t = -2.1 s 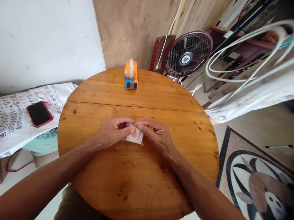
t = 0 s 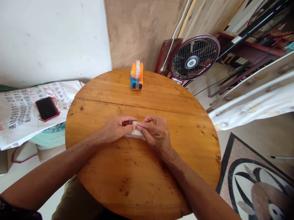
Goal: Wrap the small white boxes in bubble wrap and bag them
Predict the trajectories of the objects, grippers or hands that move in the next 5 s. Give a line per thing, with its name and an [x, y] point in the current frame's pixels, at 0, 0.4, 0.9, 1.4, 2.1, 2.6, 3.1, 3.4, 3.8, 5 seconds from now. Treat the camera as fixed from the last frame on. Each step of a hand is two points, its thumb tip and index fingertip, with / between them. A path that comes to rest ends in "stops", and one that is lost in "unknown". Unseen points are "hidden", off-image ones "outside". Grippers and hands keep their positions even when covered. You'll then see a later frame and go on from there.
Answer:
left hand: [136, 126]/[139, 123] [136, 127]/[139, 124] [136, 127]/[140, 125] [137, 127]/[140, 125] [136, 127]/[139, 125] [137, 127]/[140, 125] [138, 127]/[141, 125] [137, 126]/[140, 123] [135, 125]/[137, 118] [135, 126]/[137, 115]
right hand: [140, 125]/[138, 125] [141, 127]/[138, 126] [140, 127]/[138, 127] [140, 128]/[137, 129] [147, 127]/[144, 127] [146, 127]/[141, 125] [141, 143]/[139, 117] [143, 134]/[139, 115] [141, 137]/[142, 114] [139, 136]/[139, 117]

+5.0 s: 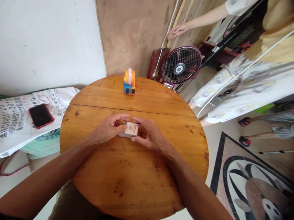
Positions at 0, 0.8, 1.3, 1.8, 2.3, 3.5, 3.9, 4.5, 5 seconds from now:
left hand: [127, 128]/[130, 117] [124, 122]/[126, 117] [128, 124]/[127, 119] [128, 125]/[128, 120] [128, 127]/[129, 124] [128, 126]/[130, 124] [128, 126]/[130, 124] [127, 125]/[129, 122] [132, 136]/[133, 118]
right hand: [132, 137]/[132, 119] [139, 130]/[138, 124] [138, 130]/[137, 126] [137, 131]/[135, 121] [135, 135]/[132, 119] [134, 136]/[132, 121] [135, 132]/[132, 128] [134, 127]/[132, 128] [142, 123]/[141, 126]

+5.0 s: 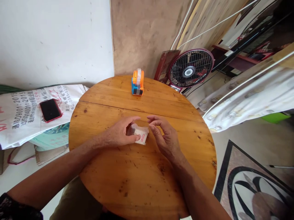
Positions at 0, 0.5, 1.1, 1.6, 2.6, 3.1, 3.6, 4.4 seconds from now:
pinkish bubble wrap sheet: [139, 134] [144, 136] [143, 134] [141, 133] [140, 134] [143, 136] [145, 129] [142, 129]
left hand: [139, 137]/[140, 119] [141, 146]/[147, 117] [139, 145]/[141, 119] [141, 148]/[143, 117] [138, 131]/[144, 121] [135, 125]/[143, 121] [133, 121]/[136, 114] [135, 122]/[132, 122]
right hand: [151, 125]/[150, 128] [164, 116]/[159, 120] [157, 120]/[156, 113] [150, 121]/[151, 112] [143, 126]/[145, 121] [149, 121]/[147, 125] [160, 115]/[158, 119] [155, 117]/[149, 117]

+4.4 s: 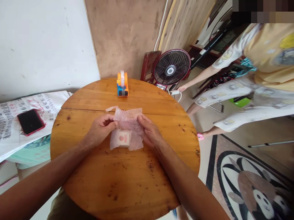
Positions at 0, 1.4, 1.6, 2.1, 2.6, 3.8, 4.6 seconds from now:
pinkish bubble wrap sheet: [127, 129] [127, 129] [126, 129] [120, 140] [124, 140] [125, 142] [125, 139]
left hand: [120, 123]/[117, 123] [118, 127]/[119, 127] [116, 126]/[117, 127] [117, 190]/[125, 190] [121, 146]/[120, 125] [125, 152]/[124, 126] [128, 147]/[129, 122]
right hand: [138, 116]/[133, 116] [146, 117]/[146, 112] [146, 117]/[146, 112] [146, 117]/[146, 112] [145, 116]/[146, 111] [138, 109]/[142, 104] [127, 118]/[134, 109]

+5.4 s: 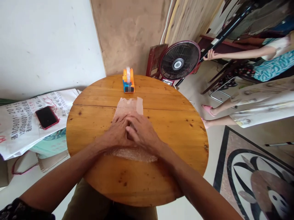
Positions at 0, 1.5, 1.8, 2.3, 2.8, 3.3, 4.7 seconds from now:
small white box with red logo: [130, 133] [174, 124] stops
left hand: [136, 143]/[136, 119] [135, 139]/[134, 116] [136, 143]/[133, 116] [136, 137]/[134, 115] [134, 135]/[131, 117] stops
right hand: [125, 130]/[123, 125] [141, 157]/[132, 158] [143, 130]/[140, 125] [140, 116]/[142, 114] [140, 116]/[142, 111] [140, 116]/[143, 109] [142, 115]/[146, 109]

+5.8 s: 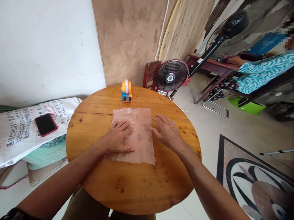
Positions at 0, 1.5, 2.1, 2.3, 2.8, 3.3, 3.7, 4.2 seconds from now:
pinkish bubble wrap sheet: [132, 136] [132, 136] [129, 135] [129, 134] [129, 133] [129, 135] [132, 134] [134, 124]
left hand: [132, 150]/[133, 130] [120, 132]/[128, 117] [118, 136]/[128, 119] [118, 136]/[129, 119] [118, 135]/[130, 119] [119, 138]/[132, 121] [123, 162]/[131, 148] [128, 131]/[128, 132]
right hand: [152, 127]/[152, 119] [131, 138]/[129, 124] [134, 137]/[131, 126] [134, 136]/[132, 126] [133, 134]/[131, 124] [132, 135]/[130, 117] [139, 120]/[136, 111] [141, 113]/[136, 109]

